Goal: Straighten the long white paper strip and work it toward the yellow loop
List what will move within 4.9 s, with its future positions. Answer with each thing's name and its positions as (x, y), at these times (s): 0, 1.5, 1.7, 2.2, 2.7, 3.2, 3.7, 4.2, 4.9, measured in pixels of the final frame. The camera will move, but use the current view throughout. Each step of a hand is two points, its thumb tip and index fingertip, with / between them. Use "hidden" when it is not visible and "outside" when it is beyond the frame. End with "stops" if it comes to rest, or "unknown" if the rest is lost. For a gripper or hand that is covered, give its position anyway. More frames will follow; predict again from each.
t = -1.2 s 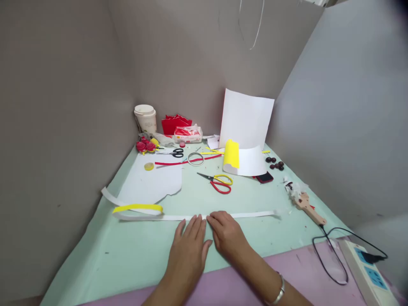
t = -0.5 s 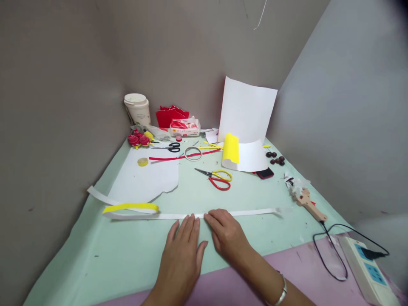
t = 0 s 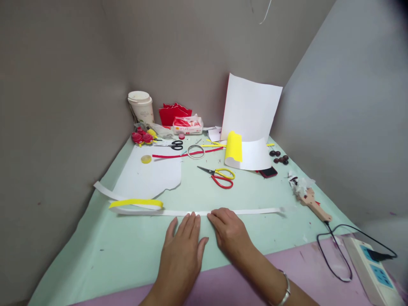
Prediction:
left hand: (202, 236)/(203, 219) (198, 231)/(195, 213) (201, 231)/(196, 214) (199, 231)/(197, 213) (202, 231)/(200, 213) (204, 229)/(203, 212) (194, 213)/(197, 213) (196, 217)/(199, 213) (196, 210)/(201, 211)
right hand: (217, 221)/(206, 215) (221, 216)/(211, 213) (219, 217)/(208, 209) (217, 219)/(207, 211) (217, 218)/(206, 211) (218, 219)/(207, 209) (218, 217)/(210, 207) (216, 217)/(208, 209) (217, 215)/(214, 216)

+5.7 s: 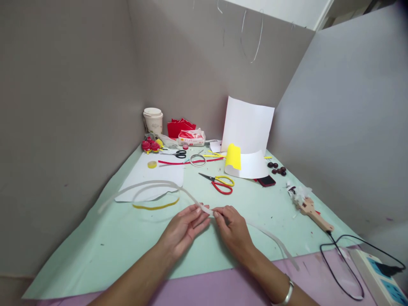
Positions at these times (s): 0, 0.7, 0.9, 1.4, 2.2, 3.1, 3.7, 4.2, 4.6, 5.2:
long white paper strip with yellow loop: (196, 203) (192, 202) (192, 202) (191, 201) (194, 202) (193, 202) (193, 202) (187, 198) (186, 199) (184, 199)
left hand: (202, 211)/(202, 206) (195, 206)/(194, 202) (192, 204)/(191, 201) (186, 201)/(185, 199) (186, 201)/(184, 198) (183, 199)/(183, 195) (180, 198)/(179, 193) (171, 192)/(168, 188) (169, 191)/(167, 187) (174, 192)/(170, 186)
right hand: (217, 214)/(211, 214) (222, 211)/(217, 215) (223, 211)/(219, 217) (235, 212)/(236, 219) (246, 224)/(252, 233) (254, 236)/(246, 235) (257, 243)/(245, 237) (254, 242)/(241, 234) (249, 246)/(238, 238) (248, 251)/(239, 242)

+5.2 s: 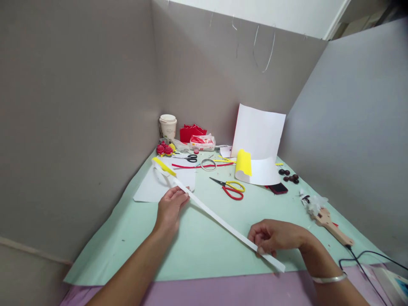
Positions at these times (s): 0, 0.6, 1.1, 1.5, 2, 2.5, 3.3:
long white paper strip with yellow loop: (198, 201) (198, 202) (199, 202) (204, 207) (198, 205) (197, 204) (193, 205)
left hand: (189, 193)/(185, 188) (188, 193)/(186, 188) (192, 194)/(187, 190) (201, 203)/(198, 197) (200, 199)/(197, 197) (197, 196)/(193, 197) (171, 173)/(177, 171)
right hand: (262, 257)/(252, 248) (263, 258)/(252, 249) (259, 254)/(252, 249) (236, 221)/(234, 221) (197, 207)/(201, 214) (197, 207)/(205, 215) (201, 210)/(204, 217)

